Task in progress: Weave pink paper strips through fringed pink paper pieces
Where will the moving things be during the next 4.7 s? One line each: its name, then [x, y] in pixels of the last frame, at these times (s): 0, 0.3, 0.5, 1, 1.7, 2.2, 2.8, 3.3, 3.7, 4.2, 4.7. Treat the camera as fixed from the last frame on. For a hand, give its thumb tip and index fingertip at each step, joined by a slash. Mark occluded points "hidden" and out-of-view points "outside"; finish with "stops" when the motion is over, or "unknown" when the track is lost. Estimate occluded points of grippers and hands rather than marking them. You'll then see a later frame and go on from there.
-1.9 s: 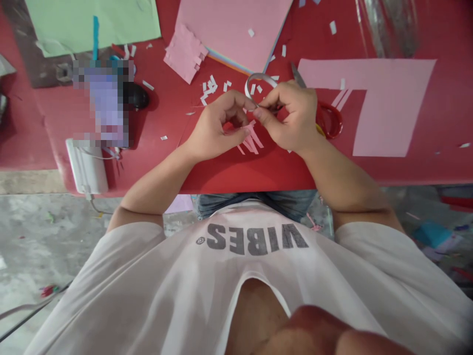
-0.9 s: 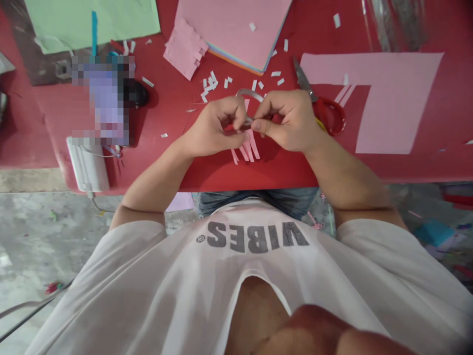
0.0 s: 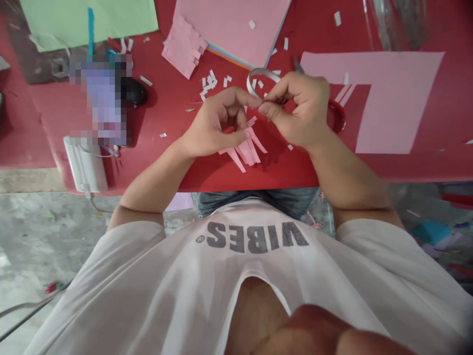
white tape roll: [265, 86] [260, 92] [278, 71] [271, 82] [269, 106] [282, 63] [287, 64] stops
fringed pink paper piece: [242, 149] [243, 150] [245, 145] [248, 149] [240, 168] [218, 159] [243, 161] [244, 159] [243, 165] [242, 167] [242, 170]
small piece of white tape: hidden hidden hidden hidden hidden [243, 67] [266, 92] [265, 94] [268, 92] [270, 91] [272, 89]
left hand: [254, 139]/[260, 107] [253, 137]/[243, 127] [254, 137]/[255, 91] [258, 148]/[270, 86] [247, 160]/[272, 114] [223, 134]/[247, 60] [246, 137]/[267, 92] [247, 138]/[256, 88] [248, 142]/[255, 89] [250, 149]/[269, 84] [251, 153]/[269, 84]
right hand: [256, 111]/[270, 110] [262, 111]/[272, 109] [273, 93]/[282, 94] [265, 95]/[278, 101] [274, 119]/[284, 115] [260, 92]/[273, 86] [263, 108]/[275, 114] [271, 99]/[269, 107] [266, 106]/[275, 111] [268, 103]/[281, 111] [261, 111]/[278, 116]

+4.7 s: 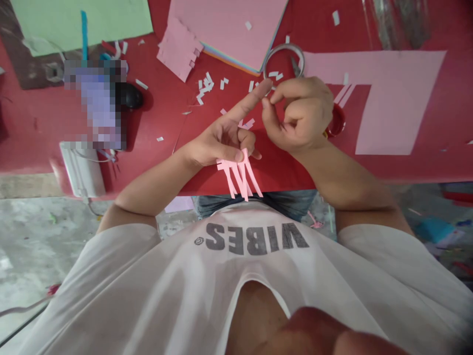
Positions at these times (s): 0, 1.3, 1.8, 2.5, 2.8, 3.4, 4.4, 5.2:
fringed pink paper piece: [239, 175] [241, 170] [241, 175] [242, 174] [242, 175] [228, 173] [222, 165] [230, 173]
small piece of white tape: [268, 93] [267, 97] [271, 95] [273, 94] [273, 95] [258, 92] [259, 96] [264, 97]
left hand: [247, 159]/[265, 87] [247, 161]/[268, 93] [246, 170]/[268, 89] [248, 168]/[268, 89] [245, 167]/[267, 92] [233, 151]/[260, 90] [227, 144]/[258, 96] [238, 162]/[263, 97]
right hand: [258, 114]/[275, 119] [265, 110]/[281, 113] [270, 113]/[288, 119] [267, 106]/[280, 112] [267, 106]/[277, 113] [262, 100]/[257, 99] [268, 97]/[266, 104] [260, 118]/[269, 98]

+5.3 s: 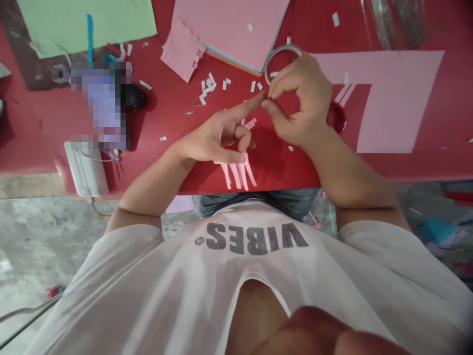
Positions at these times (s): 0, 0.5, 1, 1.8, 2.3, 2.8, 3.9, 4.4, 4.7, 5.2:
fringed pink paper piece: [237, 171] [234, 172] [231, 171] [231, 175] [233, 178] [239, 179] [238, 182] [235, 176] [241, 176] [240, 183]
left hand: [243, 165]/[269, 99] [241, 162]/[272, 104] [238, 160]/[270, 111] [240, 169]/[272, 104] [244, 169]/[273, 106] [246, 175]/[272, 104] [244, 179]/[279, 123] [240, 169]/[274, 100] [242, 175]/[272, 97] [245, 176]/[270, 92]
right hand: [264, 116]/[270, 98] [260, 114]/[270, 112] [258, 115]/[266, 119] [261, 109]/[276, 119] [263, 113]/[280, 122] [267, 115]/[282, 125] [268, 125]/[268, 118] [265, 122]/[283, 107] [266, 110]/[278, 117] [267, 112]/[284, 123]

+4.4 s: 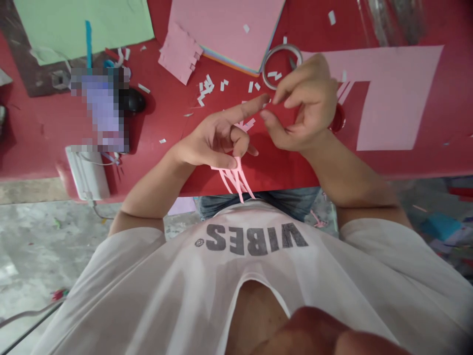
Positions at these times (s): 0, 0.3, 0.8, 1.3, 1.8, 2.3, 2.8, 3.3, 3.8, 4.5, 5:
fringed pink paper piece: [234, 177] [240, 177] [239, 184] [241, 180] [240, 179] [241, 178] [241, 182] [235, 185] [238, 182] [231, 184] [219, 182]
small piece of white tape: [266, 103] hidden hidden hidden hidden hidden hidden hidden hidden hidden [264, 91]
left hand: [238, 170]/[271, 100] [241, 175]/[269, 97] [244, 177]/[267, 93] [243, 172]/[270, 99] [245, 175]/[270, 97] [244, 175]/[269, 103] [246, 179]/[273, 111] [241, 178]/[270, 97] [241, 177]/[269, 99] [241, 171]/[272, 99] [226, 161]/[263, 83]
right hand: [262, 123]/[280, 106] [263, 111]/[275, 117] [265, 112]/[282, 122] [260, 119]/[282, 124] [263, 116]/[278, 120] [266, 117]/[280, 121] [259, 126]/[289, 124] [275, 118]/[289, 123] [255, 122]/[284, 124] [276, 115]/[298, 114] [279, 97]/[279, 97]

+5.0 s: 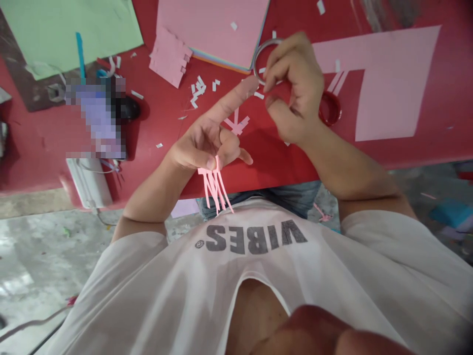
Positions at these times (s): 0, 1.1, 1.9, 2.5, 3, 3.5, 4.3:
fringed pink paper piece: [214, 183] [223, 175] [228, 177] [239, 180] [237, 160] [238, 173] [245, 168]
left hand: [219, 162]/[251, 82] [227, 156]/[252, 83] [233, 162]/[258, 90] [246, 171]/[262, 93] [237, 142]/[225, 57] [241, 156]/[250, 80] [250, 158]/[249, 82]
right hand: [270, 94]/[269, 94] [263, 89]/[259, 90] [272, 93]/[270, 99] [256, 105]/[267, 108] [252, 107]/[245, 98] [256, 82]/[256, 97] [258, 80]/[266, 99]

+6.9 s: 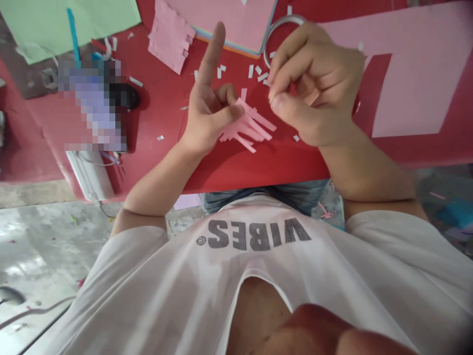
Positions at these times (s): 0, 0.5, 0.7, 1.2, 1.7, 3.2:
left hand: [244, 111]/[218, 30] [245, 112]/[242, 46] [250, 109]/[250, 51] [251, 103]/[240, 55] [245, 99]/[240, 67] [245, 107]/[225, 80]
right hand: [274, 99]/[271, 100] [256, 106]/[257, 110] [257, 106]/[258, 112] [249, 112]/[257, 115] [248, 115]/[255, 119] [251, 110]/[249, 112]

